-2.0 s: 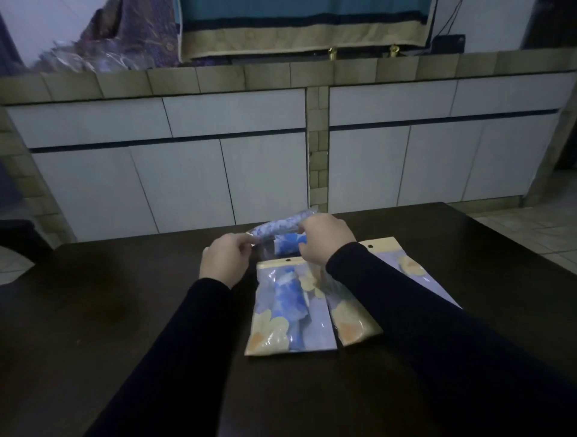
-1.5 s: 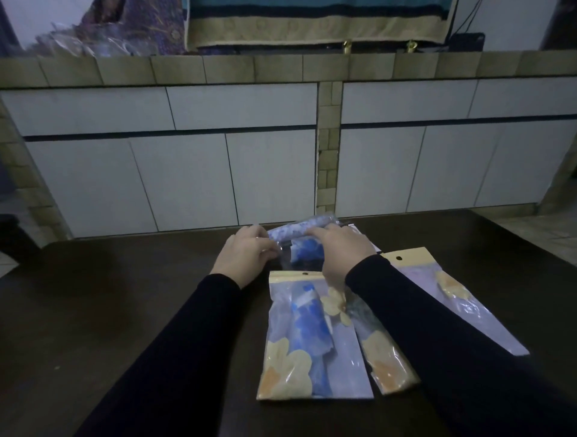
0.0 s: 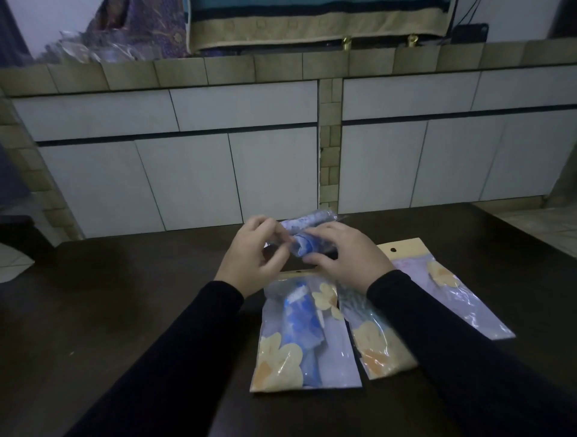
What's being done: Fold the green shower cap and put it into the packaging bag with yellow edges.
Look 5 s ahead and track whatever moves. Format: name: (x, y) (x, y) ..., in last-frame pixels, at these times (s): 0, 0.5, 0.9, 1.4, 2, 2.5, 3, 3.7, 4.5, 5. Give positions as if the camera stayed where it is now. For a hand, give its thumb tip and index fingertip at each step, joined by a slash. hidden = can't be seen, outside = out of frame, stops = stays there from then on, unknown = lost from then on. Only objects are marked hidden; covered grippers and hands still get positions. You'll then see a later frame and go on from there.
small clear packet with blue and white shower cap: (303, 244) (296, 243) (305, 245) (318, 220) (308, 213) (287, 202) (294, 227) (252, 303) (270, 302) (270, 302)
small clear packet with lavender patterned shower cap: (307, 221) (307, 221) (307, 221) (307, 221) (307, 221) (307, 221) (307, 221) (307, 221) (277, 227) (296, 220)
left hand: (284, 244)/(286, 245) (288, 231)/(287, 231) (304, 237)/(302, 234) (311, 223)/(298, 236) (308, 230)/(305, 230) (297, 220)/(285, 219) (314, 263)/(295, 215) (300, 332)/(275, 299) (241, 246)/(244, 242) (293, 237)/(288, 220)
right hand: (303, 256)/(302, 226) (300, 244)/(296, 238) (318, 238)/(316, 245) (327, 227)/(332, 235) (323, 228)/(321, 232) (297, 247)/(292, 231) (313, 242)/(310, 231) (313, 312)/(329, 270) (298, 231)/(301, 220) (325, 226)/(329, 220)

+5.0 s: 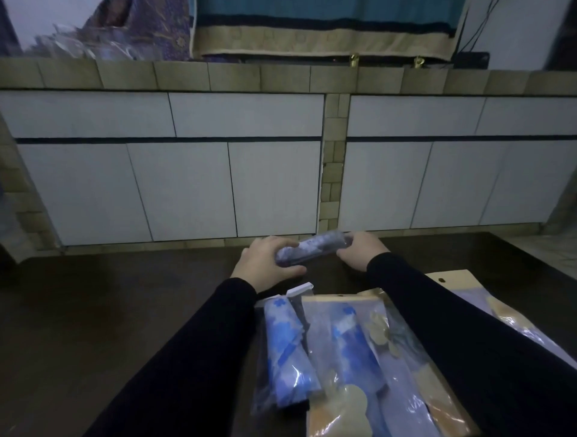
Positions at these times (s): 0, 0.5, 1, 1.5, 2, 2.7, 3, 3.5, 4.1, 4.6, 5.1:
small clear packet with blue and white shower cap: (287, 350) (287, 350) (287, 350) (287, 350) (287, 350) (287, 350) (287, 350) (287, 350) (287, 350) (283, 334) (278, 323)
small clear packet with lavender patterned shower cap: (311, 248) (285, 242) (208, 307) (207, 320) (217, 315) (207, 264) (200, 263) (220, 265) (237, 352) (243, 354) (236, 369)
yellow-edged bag with green shower cap: (419, 357) (419, 357) (419, 357) (419, 357) (419, 357) (419, 357) (419, 357) (419, 357) (419, 357) (454, 356) (433, 343)
yellow-edged bag with purple shower cap: (491, 313) (491, 313) (491, 313) (491, 313) (491, 313) (491, 313) (491, 313) (491, 313) (491, 313) (491, 313) (514, 330)
left hand: (304, 265)/(298, 244) (249, 266)/(261, 244) (233, 305)/(220, 277) (213, 307)/(216, 307) (221, 307)/(207, 309) (207, 298)/(219, 289) (205, 288)/(212, 280) (225, 292)/(208, 271) (221, 335)/(233, 308) (322, 370)/(284, 322) (355, 372)/(304, 309)
right hand: (339, 252)/(341, 245) (319, 237)/(328, 201) (233, 296)/(232, 286) (223, 307)/(231, 314) (227, 306)/(238, 308) (215, 297)/(232, 298) (231, 291)/(244, 284) (235, 284)/(226, 280) (341, 307)/(334, 287) (355, 317)/(379, 295) (383, 311)/(416, 287)

